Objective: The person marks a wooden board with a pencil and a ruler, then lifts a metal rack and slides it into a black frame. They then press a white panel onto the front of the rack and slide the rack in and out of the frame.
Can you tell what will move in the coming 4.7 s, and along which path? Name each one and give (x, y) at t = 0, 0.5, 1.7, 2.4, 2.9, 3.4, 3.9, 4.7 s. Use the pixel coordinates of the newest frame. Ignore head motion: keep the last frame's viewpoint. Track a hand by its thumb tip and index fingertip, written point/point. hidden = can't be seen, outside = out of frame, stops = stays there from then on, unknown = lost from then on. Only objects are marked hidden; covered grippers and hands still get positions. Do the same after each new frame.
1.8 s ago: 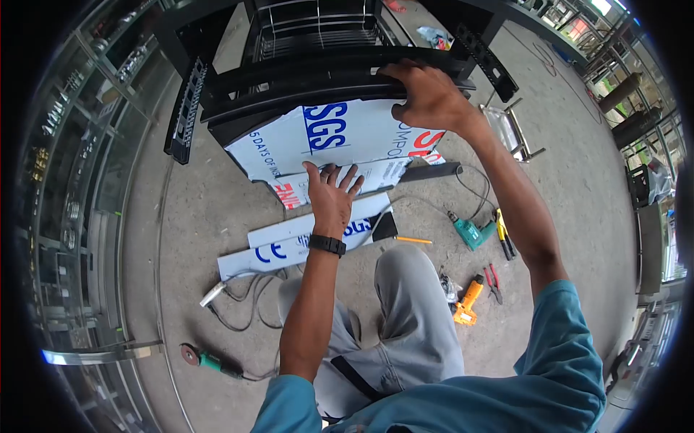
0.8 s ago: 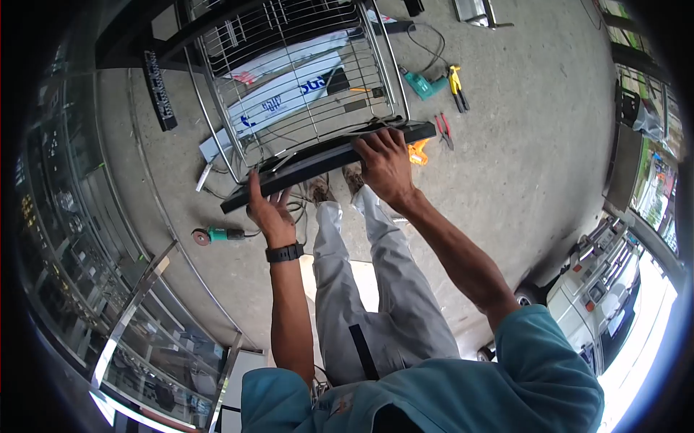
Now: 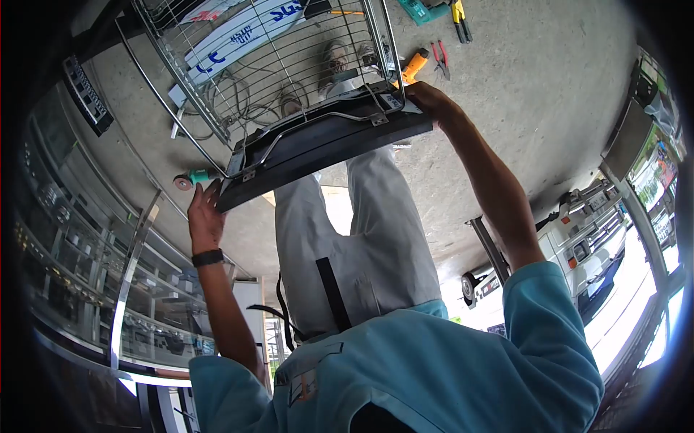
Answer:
wire rack drawer with black front panel: (298, 97) (314, 115) (311, 111) (308, 111) (307, 108) (306, 109) (310, 108) (295, 99)
left hand: (191, 186)/(217, 178) (234, 153)/(246, 159) (221, 144)/(232, 147) (223, 126)/(230, 124) (208, 109)/(222, 115) (226, 115)/(231, 112) (227, 121)/(231, 114) (196, 118)/(222, 118)
right hand: (398, 88)/(389, 94) (377, 84)/(375, 94) (387, 75)/(384, 87) (371, 56)/(366, 58) (381, 51)/(376, 57) (371, 62)/(366, 40) (372, 58)/(368, 38) (382, 32)/(370, 44)

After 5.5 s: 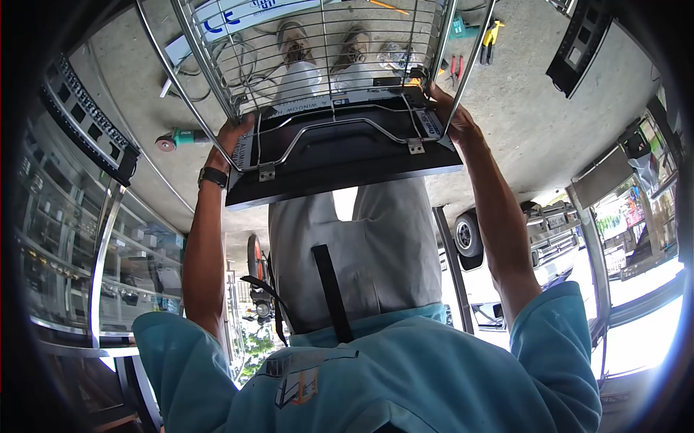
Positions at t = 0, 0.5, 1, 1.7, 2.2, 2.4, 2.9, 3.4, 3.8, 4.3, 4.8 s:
wire rack drawer with black front panel: (334, 106) (332, 105) (333, 110) (329, 109) (329, 110) (329, 108) (319, 102) (313, 106) (309, 64) outside outside
left hand: (253, 116)/(256, 121) (255, 119)/(260, 122) (258, 126)/(256, 129) (255, 123)/(250, 134) (259, 125)/(250, 136) (261, 126)/(252, 137) (231, 133)/(243, 134) (215, 211)/(230, 188) (201, 173)/(209, 145) (232, 133)/(218, 107) (221, 21)/(226, 7)
right hand: (430, 87)/(414, 81) (406, 101)/(407, 112) (408, 103)/(415, 118) (403, 98)/(413, 118) (406, 97)/(419, 123) (407, 99)/(421, 122) (433, 95)/(420, 109) (450, 163)/(448, 152) (458, 141)/(449, 114) (421, 108)/(415, 89) (390, 20)/outside

